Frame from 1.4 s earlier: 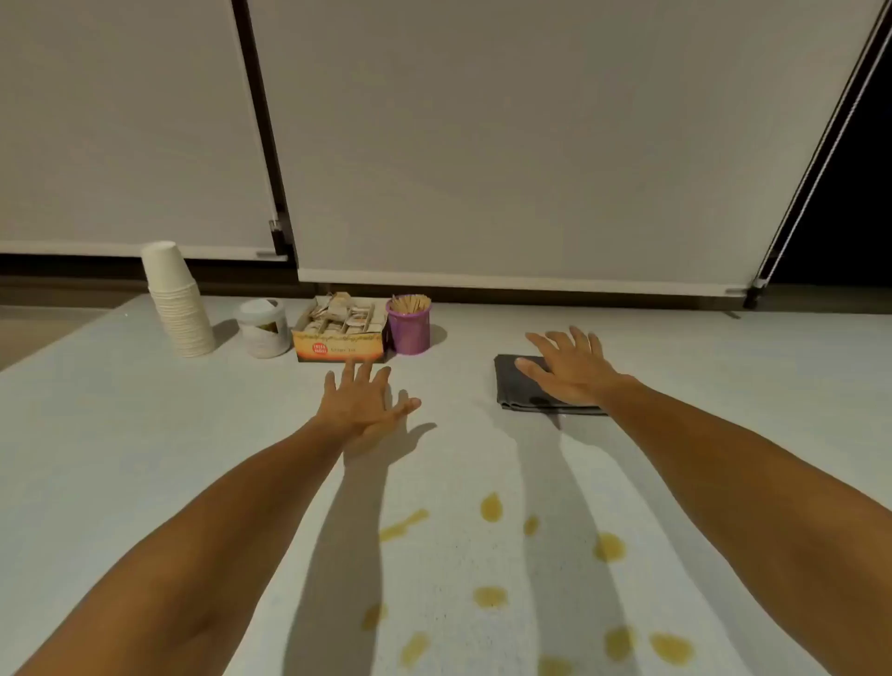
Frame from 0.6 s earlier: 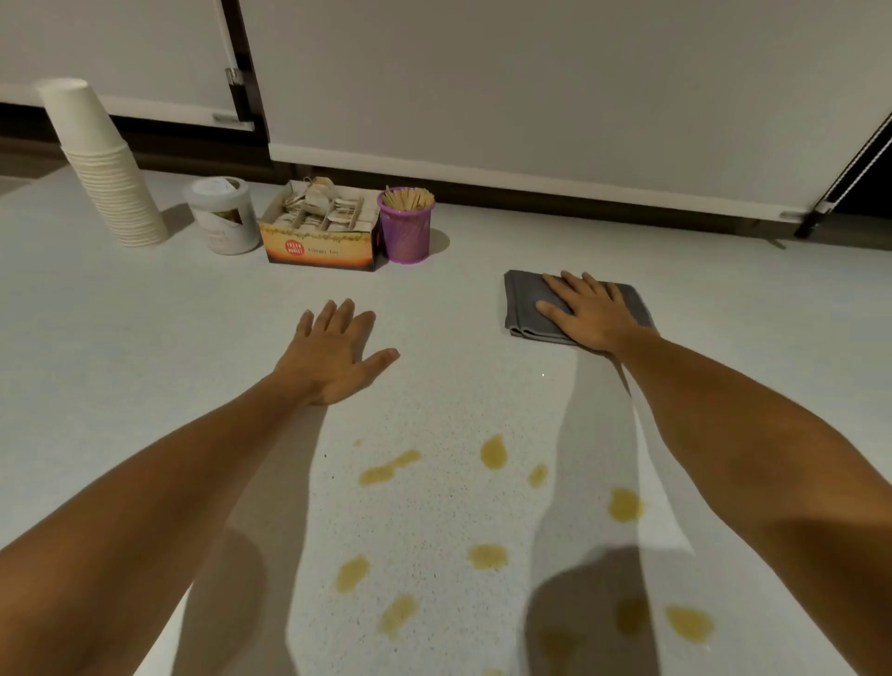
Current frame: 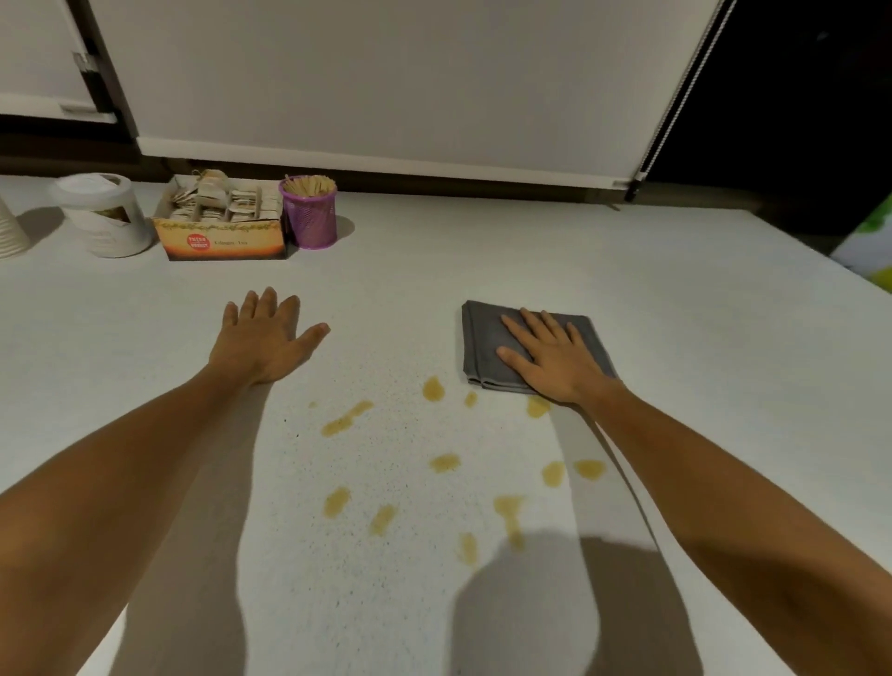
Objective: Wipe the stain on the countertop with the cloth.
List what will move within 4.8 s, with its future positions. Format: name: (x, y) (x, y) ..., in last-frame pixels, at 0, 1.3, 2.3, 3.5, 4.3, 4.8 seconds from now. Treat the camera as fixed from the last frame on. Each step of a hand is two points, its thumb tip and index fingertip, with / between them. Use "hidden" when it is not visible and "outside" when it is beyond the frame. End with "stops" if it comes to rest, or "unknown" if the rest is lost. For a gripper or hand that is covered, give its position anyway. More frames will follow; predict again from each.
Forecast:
folded dark gray cloth: (534, 348) (396, 598) (321, 307) (559, 597) (362, 292) (292, 343)
left hand: (322, 326)/(293, 297) (198, 362)/(170, 335) (181, 360)/(165, 333) (194, 410)/(163, 377) (197, 405)/(166, 368) (200, 401)/(171, 365)
right hand: (503, 349)/(507, 316) (324, 647)/(305, 540) (292, 315)/(300, 283) (496, 665)/(478, 537) (304, 294)/(342, 266) (233, 365)/(252, 315)

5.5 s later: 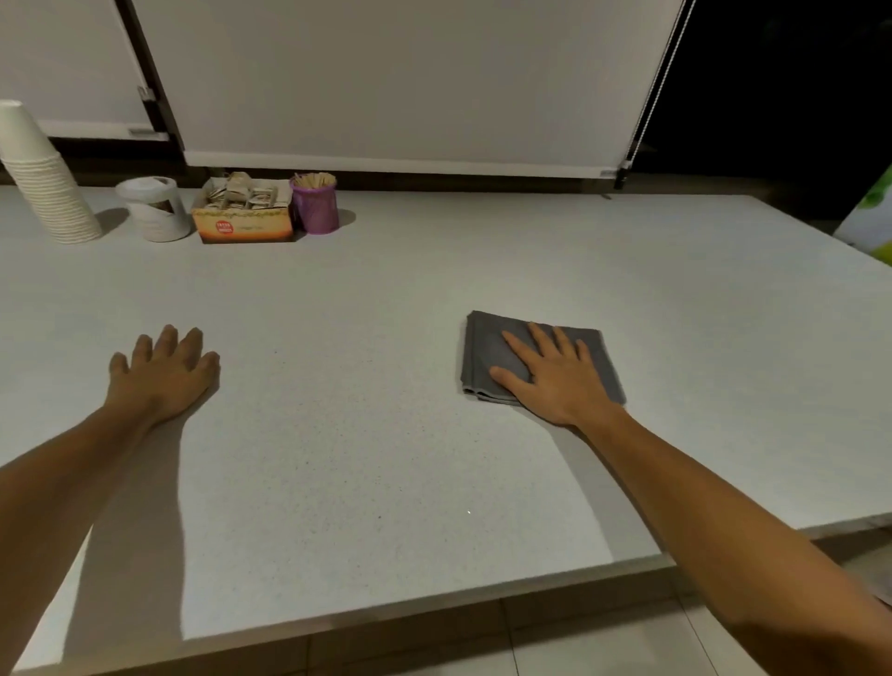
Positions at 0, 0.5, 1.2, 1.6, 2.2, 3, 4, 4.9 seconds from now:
folded dark gray cloth: (541, 361) (573, 460) (497, 294) (452, 261) (351, 330) (276, 472) (252, 283) (581, 355)
left hand: (209, 359)/(195, 339) (232, 348)/(213, 353) (243, 328)/(223, 305) (247, 324)/(226, 300) (230, 331)/(224, 310) (156, 362)/(147, 338) (149, 353)/(139, 327) (156, 370)/(135, 344)
right hand: (499, 371)/(512, 334) (513, 468)/(528, 409) (452, 287)/(476, 269) (403, 257)/(434, 243) (306, 357)/(314, 315) (199, 529)/(204, 441) (204, 297)/(227, 265) (533, 354)/(558, 323)

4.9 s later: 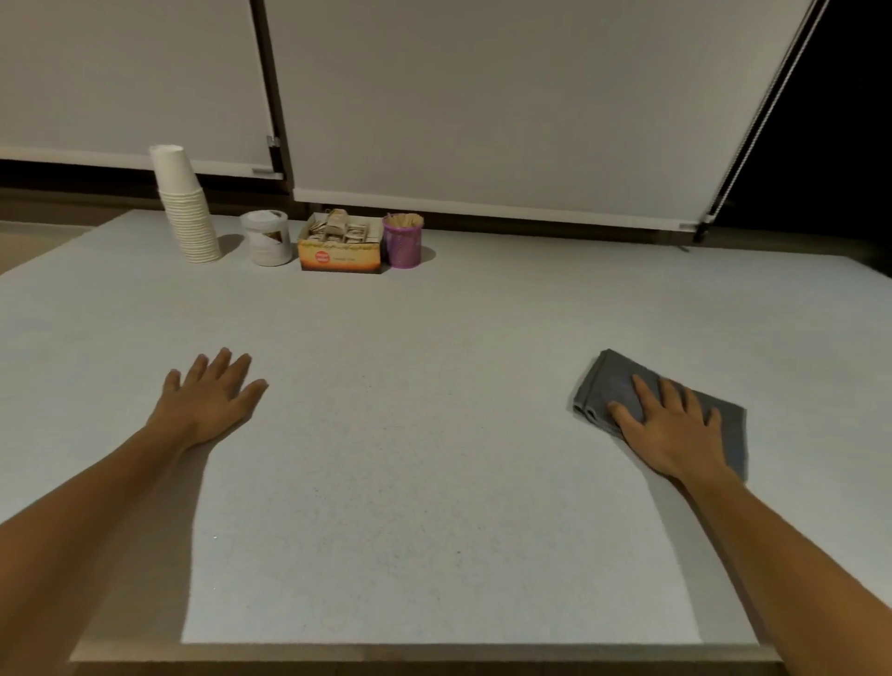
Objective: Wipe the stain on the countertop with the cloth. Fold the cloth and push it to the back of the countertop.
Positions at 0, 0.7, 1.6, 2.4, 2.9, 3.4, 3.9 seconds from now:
folded dark gray cloth: (663, 413) (541, 539) (482, 405) (494, 406) (519, 351) (538, 309) (547, 278)
left hand: (260, 383)/(242, 357) (296, 386)/(257, 378) (420, 382)/(395, 358) (470, 381)/(449, 378) (478, 324)/(467, 299) (509, 315)/(505, 288) (520, 288)/(515, 268)
right hand: (613, 405)/(638, 377) (462, 564)/(481, 486) (492, 392)/(514, 358) (541, 412)/(542, 406) (577, 350)/(589, 322) (584, 300)/(568, 290) (583, 284)/(580, 269)

